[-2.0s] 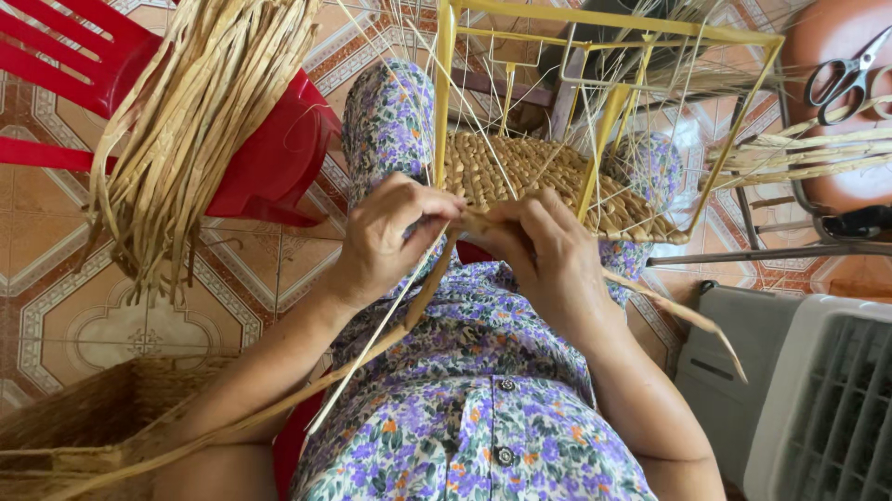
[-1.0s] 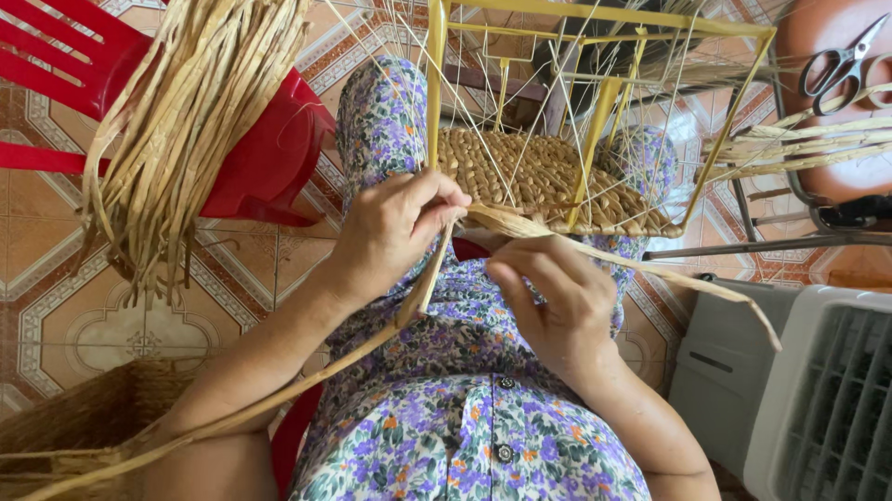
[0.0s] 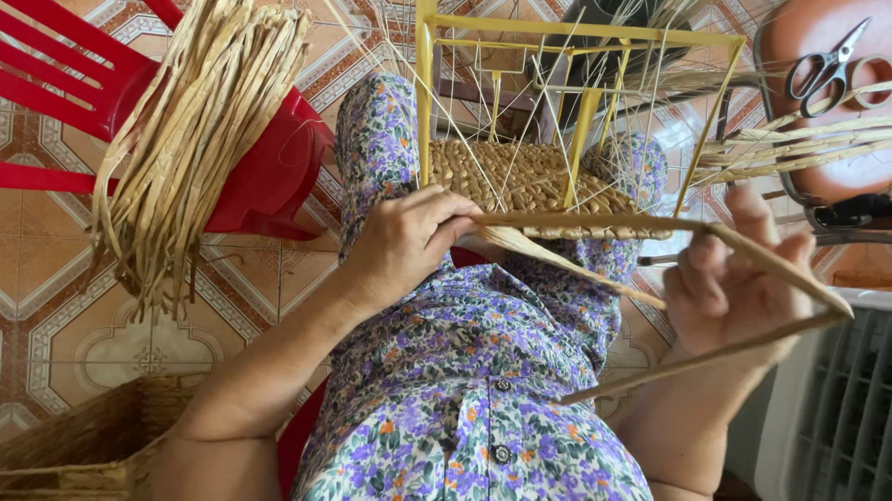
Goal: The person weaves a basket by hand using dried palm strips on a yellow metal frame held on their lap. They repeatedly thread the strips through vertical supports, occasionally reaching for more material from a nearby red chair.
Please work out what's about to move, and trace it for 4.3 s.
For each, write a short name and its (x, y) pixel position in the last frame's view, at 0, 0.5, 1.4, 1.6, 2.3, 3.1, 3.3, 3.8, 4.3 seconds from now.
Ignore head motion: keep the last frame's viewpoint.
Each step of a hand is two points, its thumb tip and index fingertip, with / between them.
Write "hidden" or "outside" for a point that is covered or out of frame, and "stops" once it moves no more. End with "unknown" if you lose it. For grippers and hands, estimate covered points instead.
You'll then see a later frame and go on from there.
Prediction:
long tan dried palm strip: (725, 237) (608, 357) (551, 340) (553, 340) (549, 335) (632, 182) (607, 255) (691, 274) (698, 264)
dried palm strip with pale tip: (578, 271) (545, 327) (672, 312) (693, 311) (644, 246) (686, 227) (731, 247) (560, 292) (693, 342)
left hand: (475, 225)/(474, 215) (465, 233)/(468, 225) (494, 227)/(495, 221) (505, 245)/(515, 228) (492, 209)/(490, 191) (496, 217)/(486, 211) (499, 230)/(497, 215) (506, 222)/(502, 211) (508, 226)/(523, 215)
right hand: (800, 247)/(745, 208) (498, 233)/(507, 210) (546, 260)/(566, 224) (551, 257)/(581, 239) (495, 260)/(476, 244) (541, 266)/(529, 244) (539, 230)/(517, 214) (630, 236)/(616, 235) (540, 242)/(549, 219)

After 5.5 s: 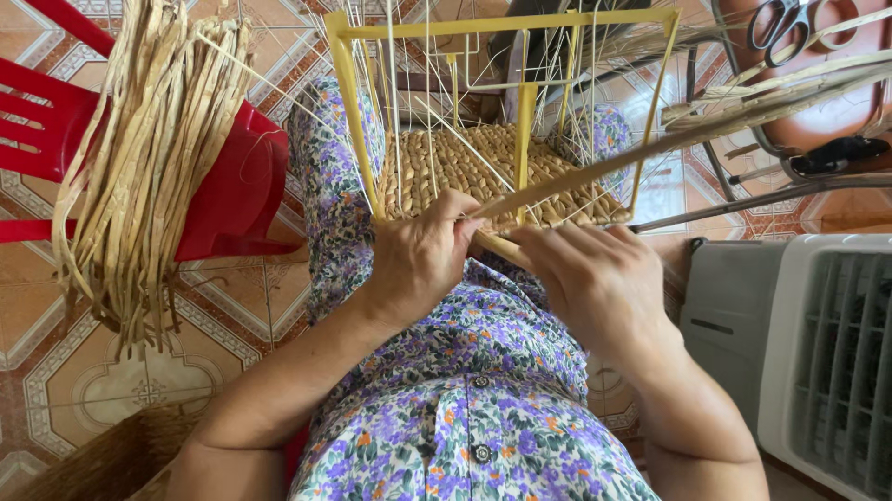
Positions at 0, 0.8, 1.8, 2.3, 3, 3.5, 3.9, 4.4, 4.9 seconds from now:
long tan dried palm strip: (669, 143) (591, 359) (716, 214) (557, 276) (675, 316) (716, 165) (558, 102) (503, 69) (469, 85)
dried palm strip with pale tip: (509, 250) (507, 285) (542, 278) (682, 269) (669, 201) (710, 297) (655, 332) (592, 285) (592, 278)
left hand: (482, 216)/(470, 213) (471, 223)/(476, 223) (499, 222)/(500, 212) (485, 214)/(475, 198) (494, 214)/(487, 193) (513, 217)/(500, 211) (520, 242)/(505, 235) (505, 198)/(501, 204) (496, 244)/(504, 204)
right hand: (519, 244)/(513, 225) (466, 245)/(498, 221) (519, 189)/(526, 180) (566, 232)/(585, 222) (520, 260)/(521, 234) (537, 254)/(531, 228) (530, 208)/(534, 168) (544, 187)/(540, 123) (551, 183)/(542, 146)

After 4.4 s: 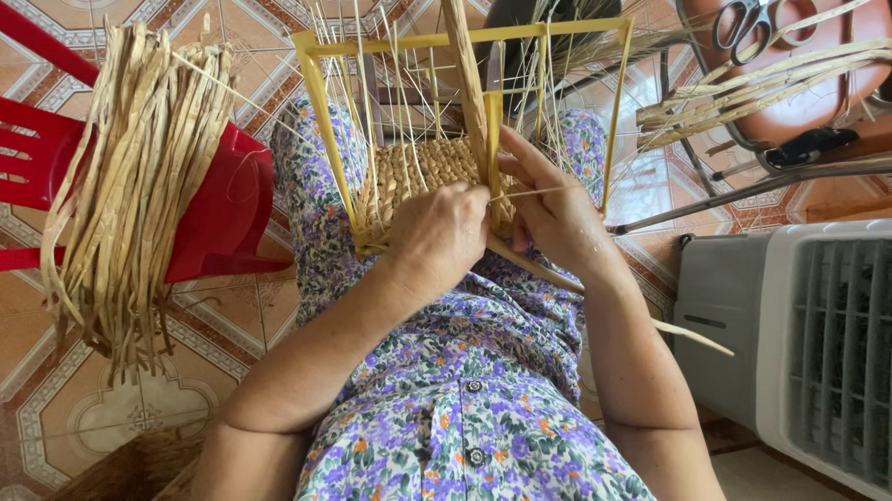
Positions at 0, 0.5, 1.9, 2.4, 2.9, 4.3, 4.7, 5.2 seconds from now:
yellow metal basket frame with woven base: (474, 142) (465, 145) (457, 134) (448, 135) (450, 138) (452, 134) (453, 138) (448, 146)
long tan dried palm strip: (467, 84) (435, 101) (586, 157) (651, 259) (681, 263) (713, 348) (633, 321) (623, 194)
dried palm strip with pale tip: (571, 285) (568, 279) (542, 284) (527, 285) (591, 284) (694, 217) (612, 224) (596, 223)
left hand: (480, 206)/(477, 213) (473, 252)/(476, 214) (443, 226)/(469, 194) (438, 224)/(453, 191) (479, 244)/(499, 216) (500, 199)/(509, 192) (501, 217)/(510, 207) (516, 217)/(505, 212)
right hand: (516, 193)/(507, 132) (523, 189)/(511, 153) (632, 240)/(626, 227) (681, 270)/(696, 258) (693, 333)/(639, 319) (550, 249)/(560, 214) (589, 235)/(601, 220) (581, 270)/(582, 245)

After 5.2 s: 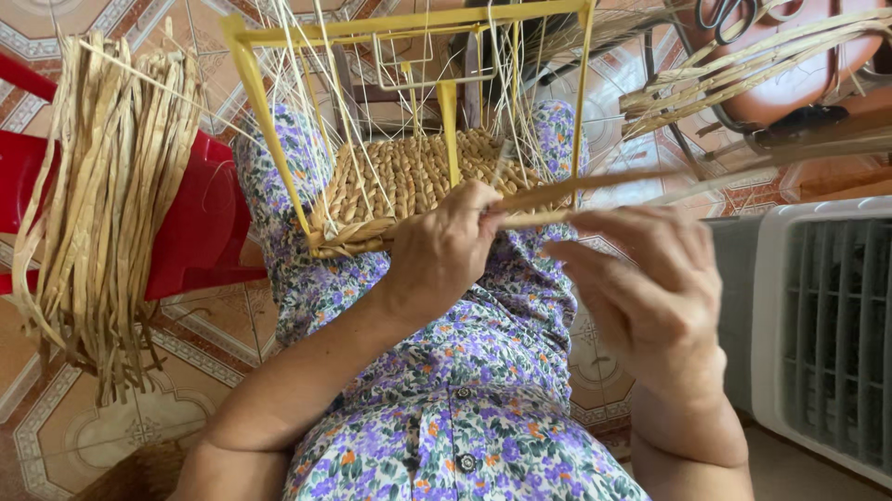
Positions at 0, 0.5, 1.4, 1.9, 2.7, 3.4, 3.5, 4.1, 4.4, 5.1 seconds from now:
long tan dried palm strip: (613, 181) (684, 342) (745, 190) (613, 269) (695, 248) (734, 217) (736, 210) (606, 290) (691, 322) (609, 268)
dried palm strip with pale tip: (585, 213) (536, 221) (674, 283) (612, 281) (639, 240) (705, 236) (706, 238) (615, 178) (712, 182) (685, 196)
left hand: (503, 209)/(492, 203) (489, 220)/(504, 210) (510, 211)/(511, 207) (516, 204)/(515, 196) (534, 232)/(533, 219) (538, 233)/(539, 213) (528, 216)/(524, 208) (515, 213)/(509, 206) (530, 201)/(530, 193) (547, 206)/(544, 197)
right hand: (570, 263)/(569, 238) (494, 229)/(522, 202) (561, 190)/(557, 185) (640, 224)/(647, 216) (578, 261)/(585, 239) (547, 234)/(556, 212) (554, 233)/(563, 220) (574, 191)/(571, 193) (561, 224)/(574, 195) (595, 249)/(614, 229)

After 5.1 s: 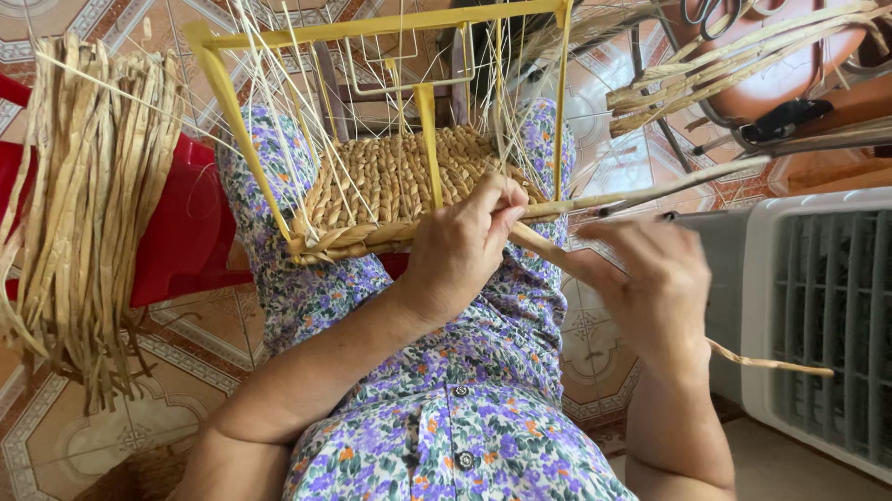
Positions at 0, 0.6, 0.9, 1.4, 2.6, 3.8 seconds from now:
yellow metal basket frame with woven base: (410, 139) (397, 145) (391, 147) (390, 150) (391, 138) (387, 151)
long tan dried palm strip: (585, 269) (688, 159) (689, 187) (703, 240) (590, 273) (553, 224)
dried palm strip with pale tip: (655, 192) (575, 268) (582, 262) (562, 273) (591, 212) (529, 60)
left hand: (519, 210)/(516, 200) (527, 213)/(509, 213) (528, 215)/(516, 210) (510, 207)/(514, 204) (537, 197)/(539, 191) (533, 194)/(525, 194)
right hand: (571, 249)/(589, 228) (580, 218)/(575, 205) (548, 198)/(531, 174) (540, 211)/(538, 200) (591, 214)/(600, 195) (549, 155)/(539, 135)

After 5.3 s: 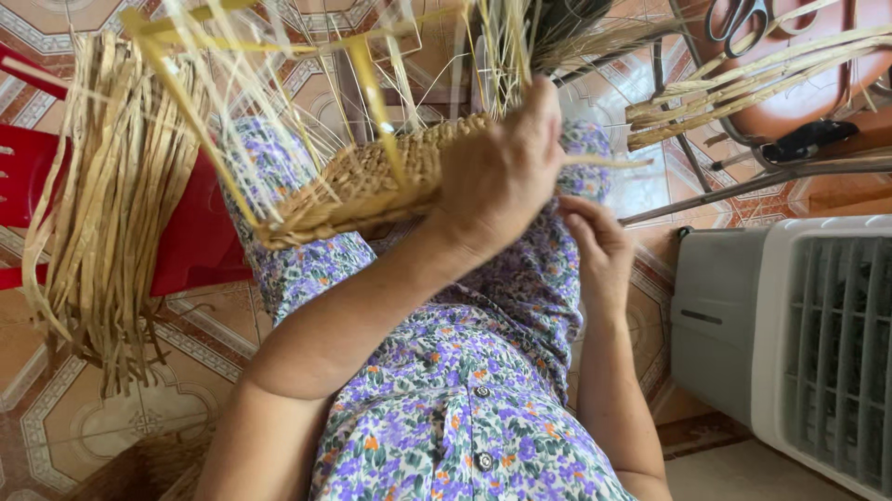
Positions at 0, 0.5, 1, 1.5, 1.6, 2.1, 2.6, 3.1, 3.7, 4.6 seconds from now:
yellow metal basket frame with woven base: (369, 125) (457, 51) (438, 126) (426, 122) (426, 121) (433, 121) (437, 120) (435, 119) (434, 116) (441, 120)
long tan dried palm strip: (592, 161) (435, 20) (362, 188) (420, 204) (353, 179) (314, 94) (290, 101) (441, 163) (459, 225) (359, 202)
dried palm strip with pale tip: (537, 63) (578, 167) (348, 279) (376, 244) (372, 262) (350, 272) (382, 254) stops
left hand: (558, 114)/(548, 121) (255, 11)/(198, 66) (279, 187)/(293, 171) (303, 201)/(297, 193) (296, 196)/(292, 192) (289, 193)/(296, 182) (286, 199)/(295, 197) (327, 191)/(330, 179) (314, 181)/(318, 172) (332, 185)/(330, 182)
right hand: (569, 213)/(568, 194) (698, 141)/(649, 110) (591, 196)/(593, 184) (594, 174)/(662, 148) (587, 183)/(663, 162) (353, 215)/(344, 213) (341, 193)/(330, 181) (319, 164)/(318, 156) (374, 224)/(364, 212) (335, 197)/(333, 199)

